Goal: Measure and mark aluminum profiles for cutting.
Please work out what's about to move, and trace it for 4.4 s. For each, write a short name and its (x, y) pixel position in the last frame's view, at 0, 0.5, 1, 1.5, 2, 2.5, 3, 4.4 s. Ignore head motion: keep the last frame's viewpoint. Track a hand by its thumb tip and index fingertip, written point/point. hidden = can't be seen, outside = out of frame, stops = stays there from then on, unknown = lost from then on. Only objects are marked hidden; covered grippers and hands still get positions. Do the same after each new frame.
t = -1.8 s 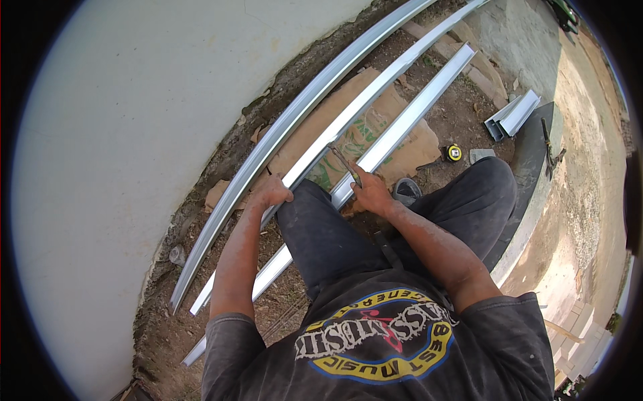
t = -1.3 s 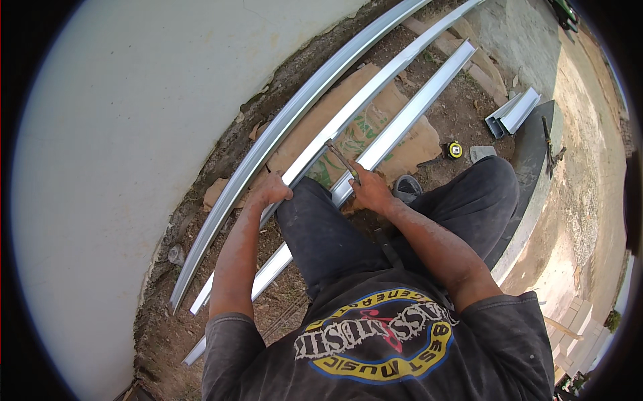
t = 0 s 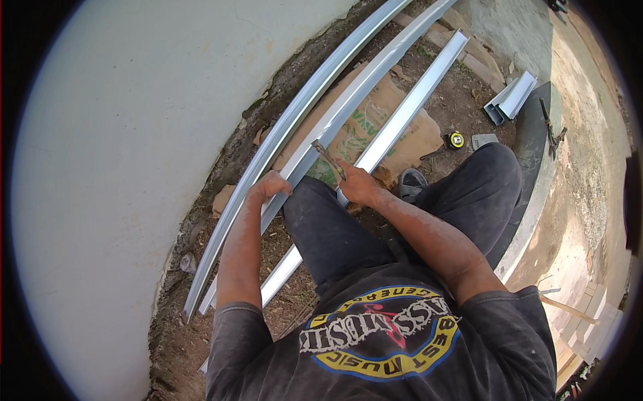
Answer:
long silver metal channel profile: (333, 119) (332, 120) (336, 121) (338, 118) (339, 117) (339, 118) (348, 117) (335, 117)
metal snips with yellow-black handles: (336, 166) (337, 167) (341, 165) (348, 166) (353, 156) (353, 155) (362, 159) hidden
right hand: (342, 181)/(340, 159) (344, 181)/(340, 158) (353, 181)/(356, 174) (351, 182)/(357, 171) (352, 169)/(359, 151) (354, 172)/(361, 162) (363, 173)/(365, 177) (510, 142)/(509, 144)

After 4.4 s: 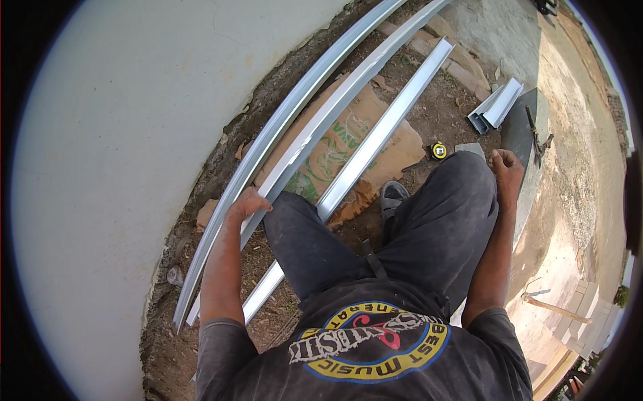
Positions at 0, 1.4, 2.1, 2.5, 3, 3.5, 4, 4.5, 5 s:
long silver metal channel profile: (315, 130) (320, 128) (300, 150) (304, 154) (313, 137) (319, 115) (341, 100) (349, 92) (347, 97)
metal snips with yellow-black handles: hidden hidden hidden hidden hidden hidden hidden (432, 223) (468, 195)
left hand: (270, 208)/(264, 198) (273, 199)/(265, 187) (256, 219)/(249, 219) (234, 253)/(235, 250) (219, 270)/(219, 264) (225, 263)/(219, 255) (291, 187)/(284, 180) (289, 183)/(282, 181) (286, 196)/(279, 190)
right hand: (493, 155)/(492, 156) (476, 157)/(478, 152) (369, 158)/(371, 150) (360, 180)/(363, 171) (389, 169)/(394, 161) (463, 144)/(472, 140) (441, 210)/(451, 209) (431, 221)/(447, 223) (427, 233)/(434, 239)

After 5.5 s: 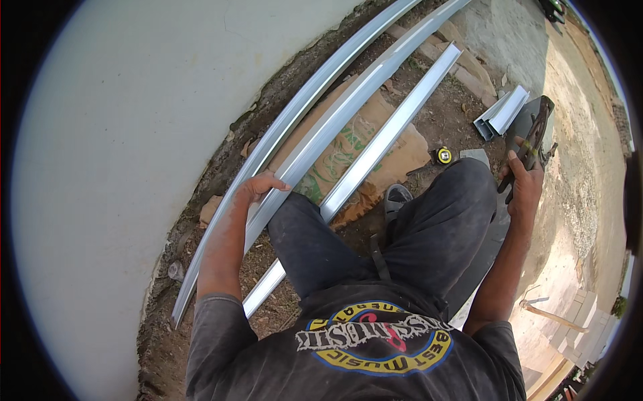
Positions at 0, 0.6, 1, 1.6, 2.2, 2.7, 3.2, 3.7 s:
metal snips with yellow-black handles: (529, 143) (338, 180) (329, 177) (344, 179) (333, 185) stops
right hand: (512, 150)/(513, 140) (335, 194)/(340, 179) (328, 190)/(332, 168) (348, 199)/(356, 203) (332, 195)/(337, 181) (334, 195)/(337, 176) (334, 196)/(337, 176) (335, 192)/(335, 170)

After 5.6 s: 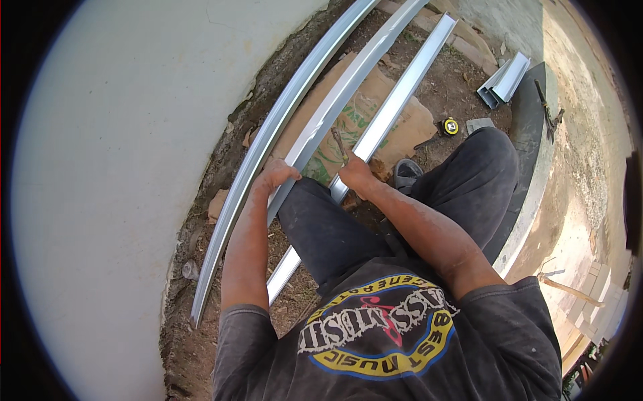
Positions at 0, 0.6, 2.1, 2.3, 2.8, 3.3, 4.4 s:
left hand: (297, 178)/(291, 175) (298, 173)/(290, 174) (296, 173)/(288, 174) (296, 174)/(289, 174) (293, 176)/(288, 174) (289, 176)/(291, 174) (283, 172)/(289, 170)
right hand: (341, 171)/(343, 150) (337, 162)/(339, 138) (331, 160)/(335, 151) (335, 162)/(338, 146) (340, 170)/(350, 159) (351, 168)/(353, 159) (349, 171)/(352, 163)

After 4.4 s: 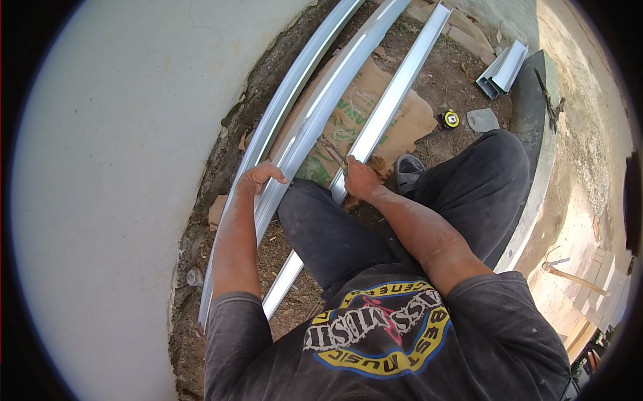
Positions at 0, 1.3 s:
metal snips with yellow-black handles: (340, 160) (327, 170)
right hand: (349, 174)/(352, 165) (334, 186)/(336, 176)

